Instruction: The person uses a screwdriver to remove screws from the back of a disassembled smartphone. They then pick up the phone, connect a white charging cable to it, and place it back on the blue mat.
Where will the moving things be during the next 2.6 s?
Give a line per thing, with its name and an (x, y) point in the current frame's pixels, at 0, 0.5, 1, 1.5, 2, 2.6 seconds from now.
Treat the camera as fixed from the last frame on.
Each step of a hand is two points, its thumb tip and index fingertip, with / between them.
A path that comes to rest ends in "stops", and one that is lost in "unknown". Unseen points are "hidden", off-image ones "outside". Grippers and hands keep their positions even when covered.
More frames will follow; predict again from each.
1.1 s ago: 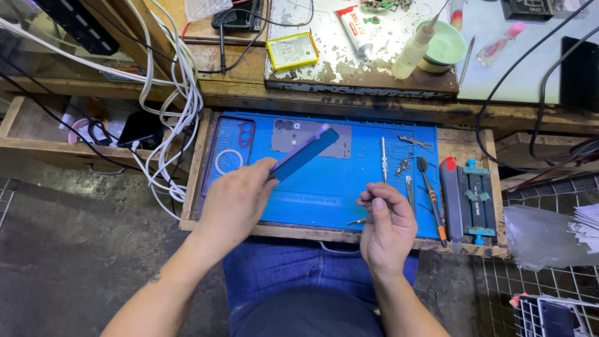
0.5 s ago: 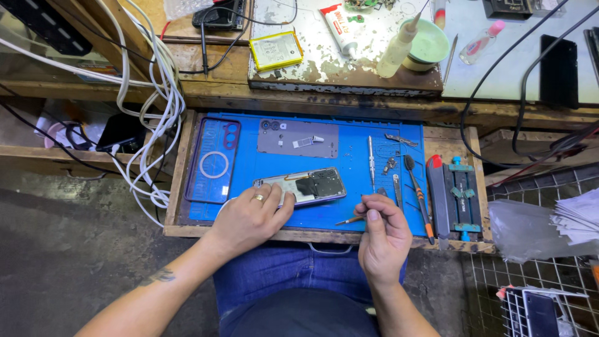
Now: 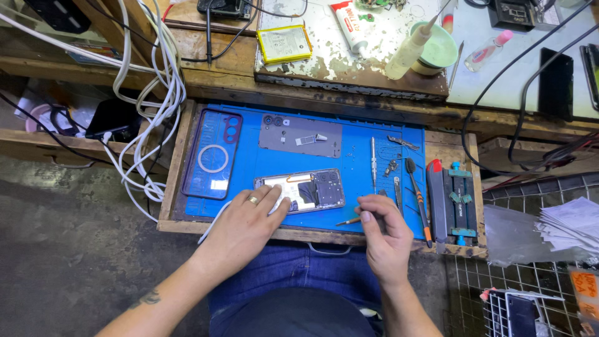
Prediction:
thin copper-colored screwdriver: (354, 220) (354, 220) (354, 220) (354, 220) (352, 214) (383, 194)
small silver phone part: (321, 138) (320, 138) (341, 167) (363, 198) stops
left hand: (270, 221)/(283, 197) (269, 220)/(266, 193) (266, 219)/(264, 189) (259, 210)/(254, 181) (267, 219)/(261, 179) (274, 219)/(270, 186)
right hand: (364, 212)/(363, 205) (328, 155)/(327, 143) (333, 144)/(332, 134) (365, 204)/(365, 194) (366, 222)/(362, 210) (390, 199)/(384, 183)

